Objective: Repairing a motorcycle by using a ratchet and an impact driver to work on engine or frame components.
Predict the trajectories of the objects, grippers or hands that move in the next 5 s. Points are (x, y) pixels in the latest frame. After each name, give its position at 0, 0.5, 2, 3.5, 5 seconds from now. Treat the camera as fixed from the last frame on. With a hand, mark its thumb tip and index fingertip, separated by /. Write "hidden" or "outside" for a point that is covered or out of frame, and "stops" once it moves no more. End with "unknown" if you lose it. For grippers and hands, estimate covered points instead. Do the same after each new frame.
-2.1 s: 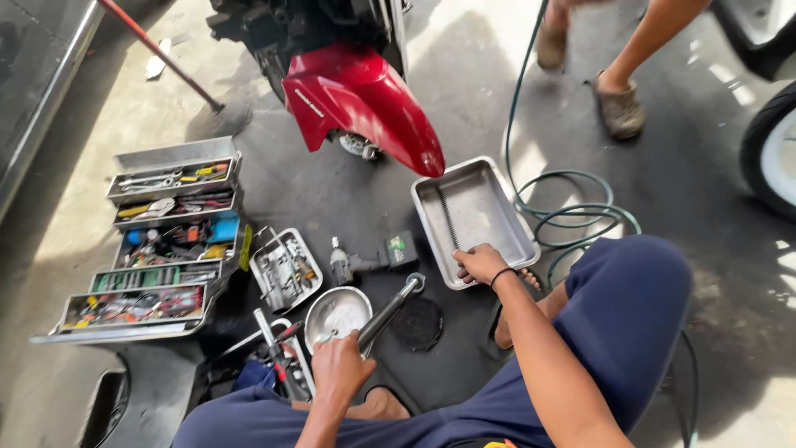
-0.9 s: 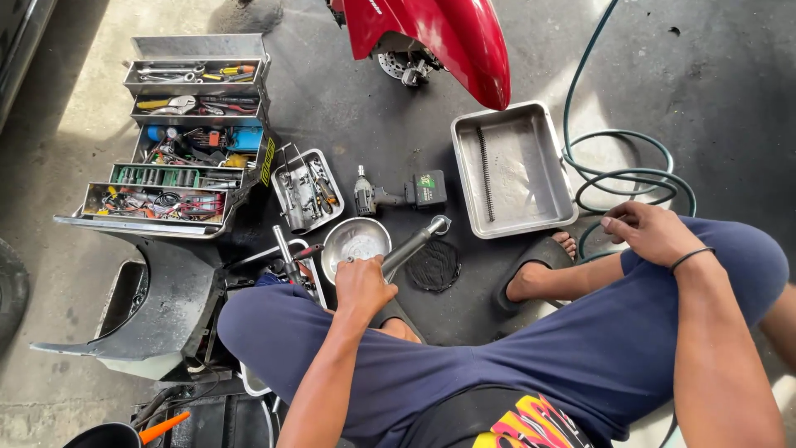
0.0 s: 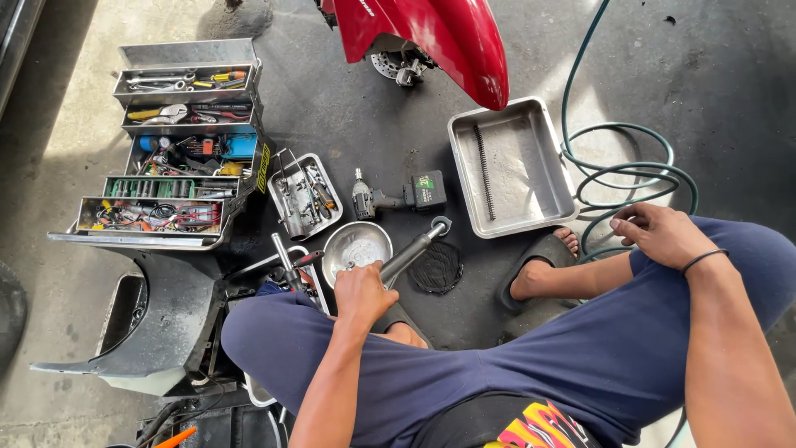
left hand: (385, 294)/(379, 284) (383, 293)/(375, 278) (386, 292)/(374, 275) (387, 291)/(376, 261) (382, 292)/(375, 271)
right hand: (612, 222)/(615, 228) (611, 222)/(614, 229) (610, 221)/(612, 227) (579, 237)/(579, 223) (598, 234)/(594, 211)

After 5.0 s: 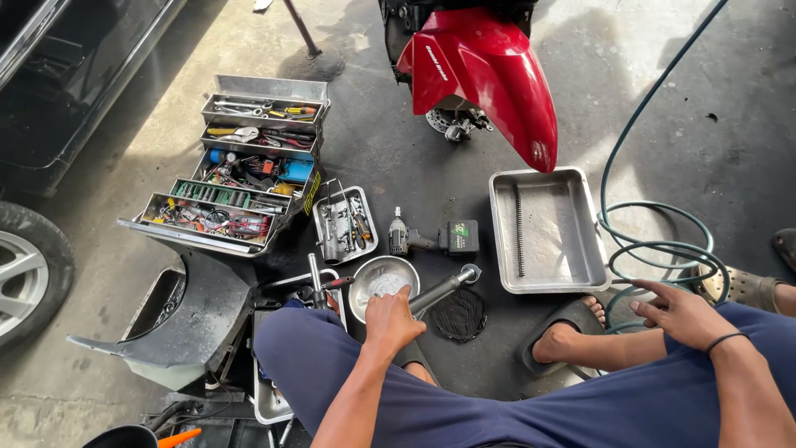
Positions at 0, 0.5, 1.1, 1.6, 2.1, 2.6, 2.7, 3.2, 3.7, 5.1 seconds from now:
left hand: (410, 325)/(406, 305) (410, 326)/(407, 295) (411, 327)/(409, 293) stops

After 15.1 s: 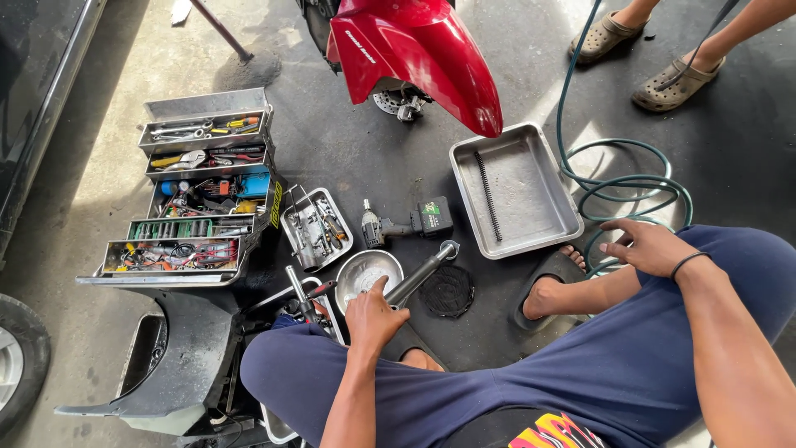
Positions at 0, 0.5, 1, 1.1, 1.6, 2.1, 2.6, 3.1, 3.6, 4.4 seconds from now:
right hand: (603, 247)/(600, 230) (602, 247)/(600, 229) (602, 246)/(600, 229) (603, 246)/(600, 229) (604, 246)/(602, 229) (605, 247)/(602, 229) (604, 247)/(602, 228) (603, 247)/(601, 229) (603, 247)/(600, 229) (448, 299)/(453, 296)

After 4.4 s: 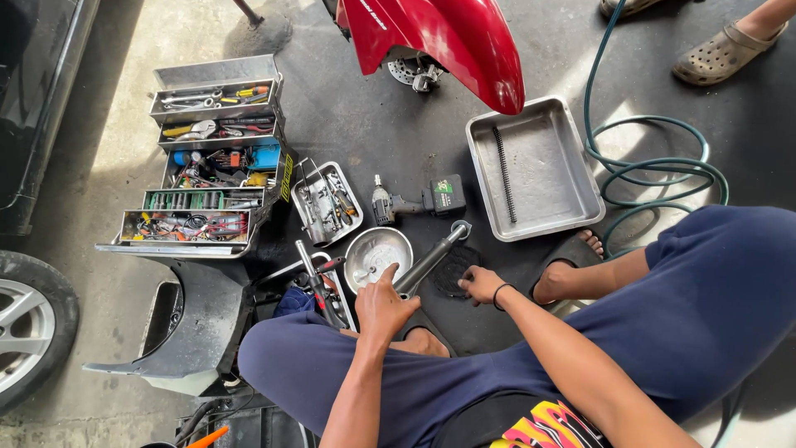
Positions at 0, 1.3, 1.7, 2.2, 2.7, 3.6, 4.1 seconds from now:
grey motorcycle fork leg: (427, 263) (445, 292) stops
left hand: (417, 302)/(399, 269) (454, 336)/(424, 313) (465, 340)/(431, 313) (460, 349)/(434, 316) (457, 349)/(430, 315) (456, 341)/(428, 315) (457, 337)/(430, 313)
right hand: (459, 282)/(464, 279) (456, 237)/(452, 249) (454, 236)/(448, 248) (451, 234)/(445, 250) (449, 233)/(442, 248) (450, 235)/(441, 252) (455, 232)/(447, 245)

